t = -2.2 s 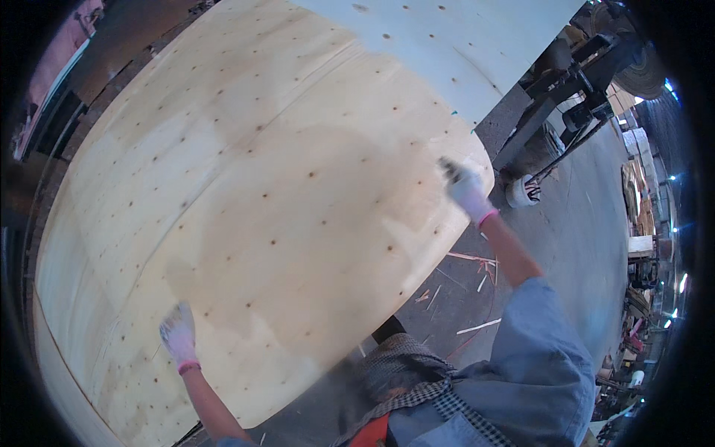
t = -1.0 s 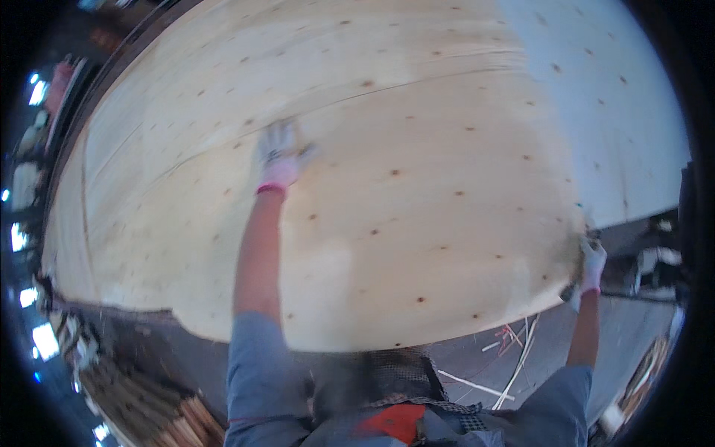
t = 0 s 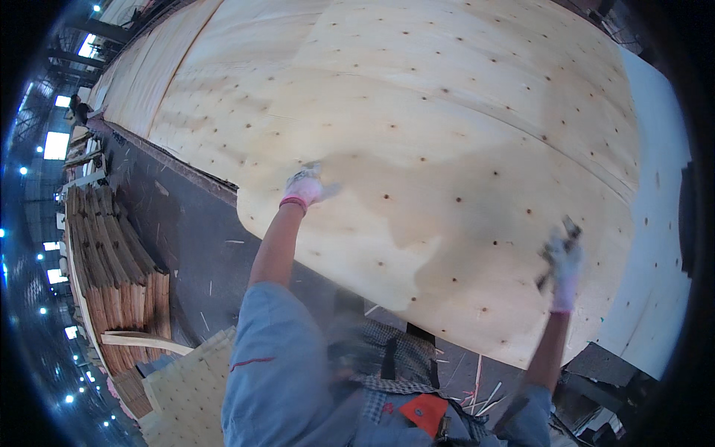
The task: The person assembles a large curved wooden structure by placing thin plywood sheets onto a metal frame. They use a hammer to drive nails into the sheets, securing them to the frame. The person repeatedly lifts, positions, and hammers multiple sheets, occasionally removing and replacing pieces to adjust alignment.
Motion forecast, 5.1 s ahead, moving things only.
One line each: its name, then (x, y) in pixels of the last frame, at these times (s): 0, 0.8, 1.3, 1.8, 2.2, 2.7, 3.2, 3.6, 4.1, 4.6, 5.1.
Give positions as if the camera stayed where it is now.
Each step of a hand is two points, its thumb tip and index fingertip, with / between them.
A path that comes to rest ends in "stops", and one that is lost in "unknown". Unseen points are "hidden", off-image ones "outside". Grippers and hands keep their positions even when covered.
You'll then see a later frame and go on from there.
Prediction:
utility knife: (559, 253) (305, 208) (323, 216) (342, 224) (404, 257) (460, 282) (542, 310) (544, 313) (640, 360) (515, 263) (514, 263)
large wood veneer sheet: (436, 190) (462, 176) stops
long wide veneer strip: hidden hidden hidden (415, 266) (415, 266) (415, 266) (415, 266) (415, 266) (415, 266) (388, 279) (414, 286)
left hand: (342, 191)/(318, 163) (297, 166)/(299, 165) (309, 163)/(308, 164) (311, 159)/(294, 149) (290, 160)/(283, 149) (379, 217)/(347, 194) (373, 218)/(338, 196) (373, 218)/(335, 197) (373, 214)/(339, 190) (371, 268)/(368, 237) (395, 280)/(388, 246)
right hand: (557, 239)/(567, 224) (301, 217)/(309, 204) (269, 191)/(277, 190) (345, 233)/(350, 227) (413, 267)/(408, 255) (469, 292)/(478, 292) (544, 319)/(553, 317) (545, 319)/(552, 315) (638, 363)/(643, 361) (523, 283)/(521, 263) (524, 275)/(520, 264)

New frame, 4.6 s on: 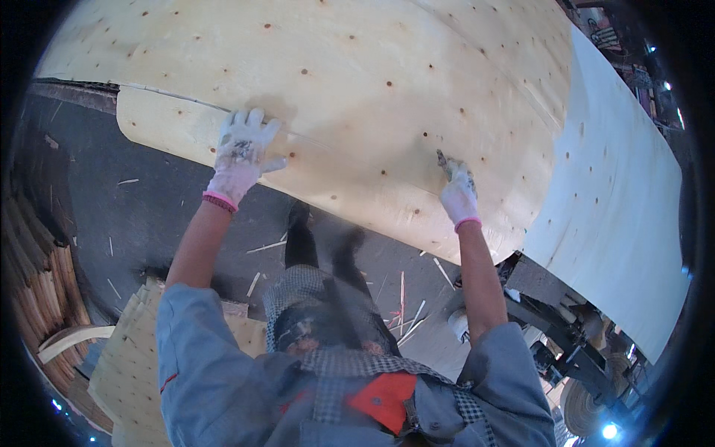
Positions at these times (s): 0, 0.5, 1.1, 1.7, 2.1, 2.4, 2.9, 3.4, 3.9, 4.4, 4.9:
utility knife: (444, 162) (441, 161) (441, 158) (436, 176) (425, 289) (534, 259) (488, 227) (444, 157) (468, 180) (511, 249) (520, 234)
long wide veneer strip: (302, 173) (331, 183) (325, 203) (284, 252) (280, 255) (403, 228) (387, 178) (376, 168) (399, 184) (420, 200) (426, 204)
left hand: (280, 162)/(276, 123) (312, 174)/(298, 137) (301, 205)/(303, 190) (283, 265)/(284, 265) (274, 268)/(272, 268) (262, 96)/(268, 78) (419, 153)/(407, 116) (433, 159)/(420, 125) (433, 144)/(413, 114) (424, 135)/(405, 105) (445, 149)/(432, 115)
right hand: (454, 183)/(450, 162) (455, 174)/(447, 164) (453, 172)/(447, 166) (443, 205)/(437, 183) (431, 299)/(425, 279) (525, 270)/(540, 254) (486, 235)/(478, 235) (446, 158)/(446, 165) (468, 187)/(473, 201) (511, 251)/(514, 252) (521, 237)/(526, 222)

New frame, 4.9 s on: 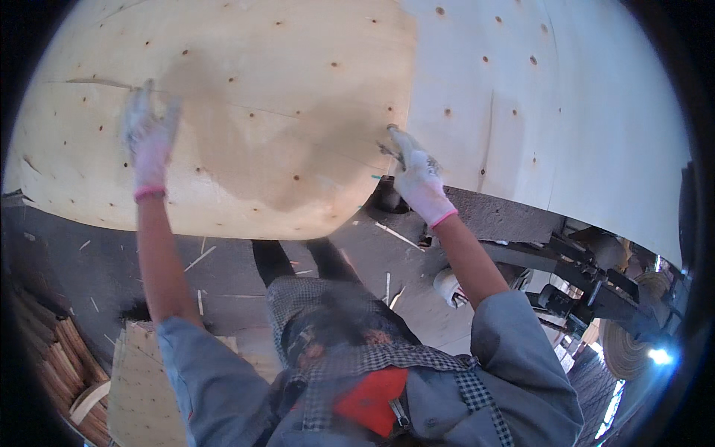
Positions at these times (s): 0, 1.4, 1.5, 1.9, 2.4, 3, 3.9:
utility knife: (391, 153) (398, 86) (386, 91) (385, 112) (388, 175) (392, 213) (488, 271)
narrow tapered veneer sliver: hidden hidden hidden (310, 144) (54, 206) (327, 212) (458, 215)
left hand: (185, 102)/(158, 82) (320, 165)/(326, 116) (322, 164)/(327, 116) (312, 160)/(314, 134) (53, 225)/(41, 184) (310, 266)/(305, 244) (336, 181)/(340, 149)
right hand: (395, 157)/(391, 131) (376, 71)/(364, 64) (369, 71)/(356, 67) (366, 88)/(356, 84) (362, 174)/(360, 141) (356, 214)/(351, 217) (506, 244)/(500, 242)

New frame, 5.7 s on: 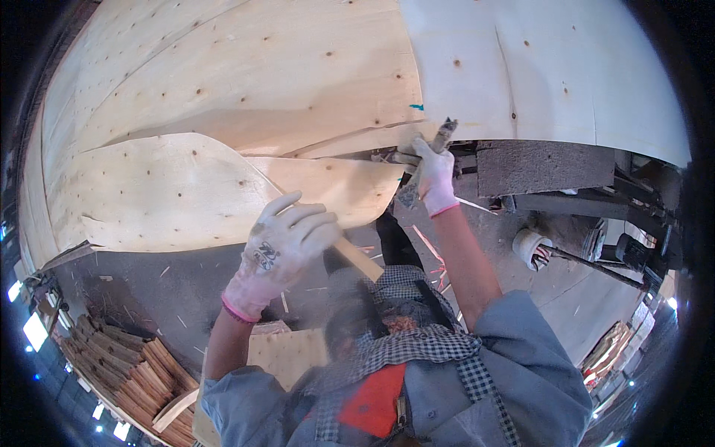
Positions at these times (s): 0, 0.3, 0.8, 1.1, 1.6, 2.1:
utility knife: (430, 156) (420, 156) (421, 146) (420, 141) (405, 132) (453, 141)
narrow tapered veneer sliver: (318, 227) (326, 217) (370, 154) (360, 153) (358, 150) (335, 153)
left hand: (315, 246)/(332, 232) (319, 237)/(342, 222) (328, 164)/(356, 130) (310, 142)/(317, 125) (314, 138)/(320, 129) (250, 143)/(238, 121)
right hand: (417, 139)/(415, 137) (404, 134)/(400, 140) (405, 135)/(404, 139) (405, 139)/(405, 143) (424, 142)/(426, 141) (430, 139)/(426, 124)

